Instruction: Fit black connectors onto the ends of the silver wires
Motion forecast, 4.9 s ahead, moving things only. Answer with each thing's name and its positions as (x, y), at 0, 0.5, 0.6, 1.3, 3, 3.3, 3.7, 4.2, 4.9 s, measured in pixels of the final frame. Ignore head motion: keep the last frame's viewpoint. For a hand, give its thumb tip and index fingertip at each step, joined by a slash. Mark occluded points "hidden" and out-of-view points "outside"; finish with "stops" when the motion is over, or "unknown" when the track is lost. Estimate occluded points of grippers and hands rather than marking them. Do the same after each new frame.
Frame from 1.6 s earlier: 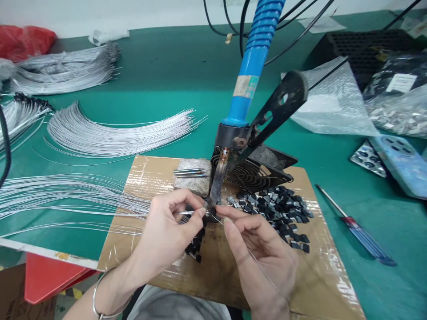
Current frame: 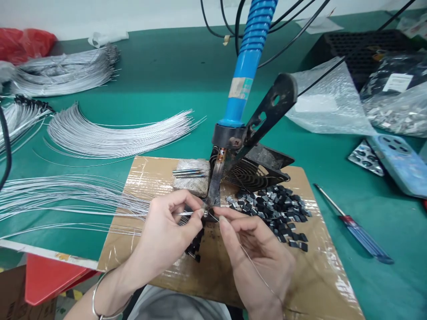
thin solder wire: (248, 255) (247, 256) (248, 256) (247, 257) hidden hidden hidden (289, 256) (237, 285)
small bunch of silver wires: hidden hidden hidden hidden hidden hidden (112, 151) (73, 196) (106, 229)
left hand: (204, 212)/(203, 218) (204, 212)/(203, 219) (205, 211)/(205, 219) (204, 212)/(204, 220) (141, 154)/(148, 159) (144, 154)/(149, 154) (137, 147)/(138, 149) (93, 193)/(91, 204) (132, 242)/(127, 250)
right hand: (221, 222)/(225, 235) (219, 223)/(225, 236) (220, 222)/(224, 235) (219, 224)/(223, 235) (303, 236)/(265, 229) (293, 231)/(263, 230) (291, 230)/(263, 231) (271, 239)/(258, 237) (203, 271)/(208, 291)

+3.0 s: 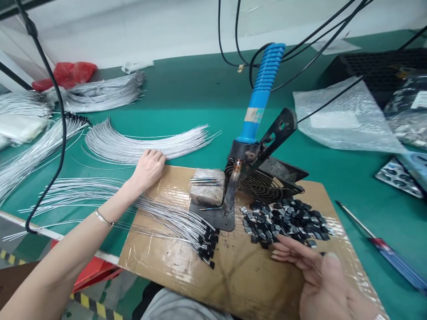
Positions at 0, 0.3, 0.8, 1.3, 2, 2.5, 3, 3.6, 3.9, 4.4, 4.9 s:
thin solder wire: hidden hidden hidden (310, 271) (253, 291) (257, 286) (251, 290) (258, 285) (294, 291) (258, 280) (259, 278)
small bunch of silver wires: hidden hidden (139, 158) (112, 192) (134, 223) (133, 218) (132, 218) (142, 220) stops
left hand: (162, 161)/(167, 166) (164, 161)/(168, 161) (159, 155)/(160, 157) (126, 191)/(123, 200) (154, 238)/(150, 245) (167, 250)/(161, 258) (192, 262)/(195, 259) (217, 254)/(212, 266) (215, 248)/(210, 259) (215, 245)/(210, 254) (215, 247)/(211, 258)
right hand: (325, 252)/(283, 243) (314, 246)/(281, 244) (311, 245)/(281, 245) (289, 251)/(275, 249) (219, 274)/(224, 294) (215, 264)/(220, 283) (217, 266)/(221, 287) (225, 256)/(221, 273) (281, 255)/(239, 254) (224, 255)/(216, 248) (224, 253)/(219, 250)

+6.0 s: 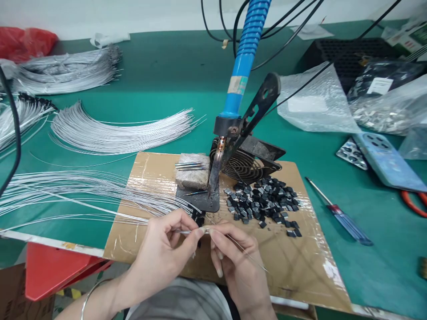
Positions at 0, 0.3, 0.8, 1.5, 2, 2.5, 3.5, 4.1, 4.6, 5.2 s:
thin solder wire: (242, 248) (243, 248) (241, 247) (250, 255) (244, 251) (245, 251) (246, 246) (245, 248) (277, 254) (293, 262)
left hand: (200, 229)/(197, 240) (200, 229)/(196, 240) (203, 228)/(198, 240) (206, 228)/(198, 241) (202, 228)/(199, 239) (202, 228)/(200, 241) (201, 232)/(199, 245) (202, 229)/(199, 240) (200, 224)/(199, 233) (199, 221)/(199, 228)
right hand: (213, 233)/(208, 234) (211, 232)/(208, 239) (214, 231)/(208, 233) (227, 229)/(210, 225) (210, 233)/(207, 230) (211, 233)/(210, 231) (216, 234)/(214, 242) (217, 235)/(211, 237) (258, 235)/(239, 227) (262, 228)/(267, 227)

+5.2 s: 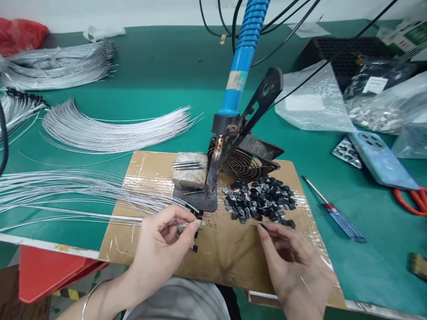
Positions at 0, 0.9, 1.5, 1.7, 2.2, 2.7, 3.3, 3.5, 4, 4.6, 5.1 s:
thin solder wire: (290, 261) (257, 250) (255, 250) (255, 250) (251, 254) (244, 251) (245, 234) stops
small bunch of silver wires: (115, 220) (120, 211) (122, 212) (122, 212) (120, 210) (122, 204) (124, 198) stops
small black connector: (262, 227) (213, 225) (211, 226) (211, 226) (210, 219) (209, 207) (209, 197) stops
left hand: (197, 222)/(197, 228) (200, 223)/(200, 230) (202, 224)/(203, 231) (204, 224)/(204, 231) (203, 218)/(201, 225) (205, 208)/(202, 213) (204, 196)/(200, 201) stops
right hand: (260, 227)/(265, 226) (216, 224)/(215, 220) (211, 223)/(208, 221) (212, 223)/(210, 218) (242, 225)/(229, 211) (223, 227)/(227, 237) (223, 210)/(228, 225) stops

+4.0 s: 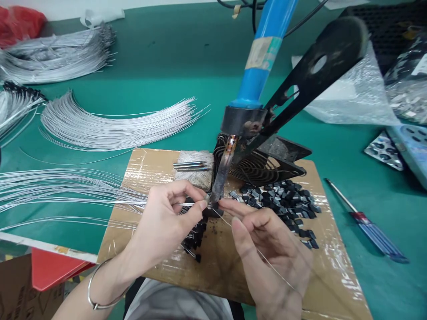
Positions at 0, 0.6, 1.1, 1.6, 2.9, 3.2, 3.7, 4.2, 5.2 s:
thin solder wire: (257, 250) (256, 251) (256, 251) (255, 252) (254, 256) (253, 256) (253, 256) (252, 257) (250, 260)
right hand: (232, 218)/(239, 238) (231, 218)/(237, 238) (230, 219)/(236, 237) (230, 218)/(235, 237) (226, 221)/(232, 238) (224, 221)/(231, 237) (226, 221)/(232, 237) (225, 223)/(230, 237) (223, 223)/(227, 237)

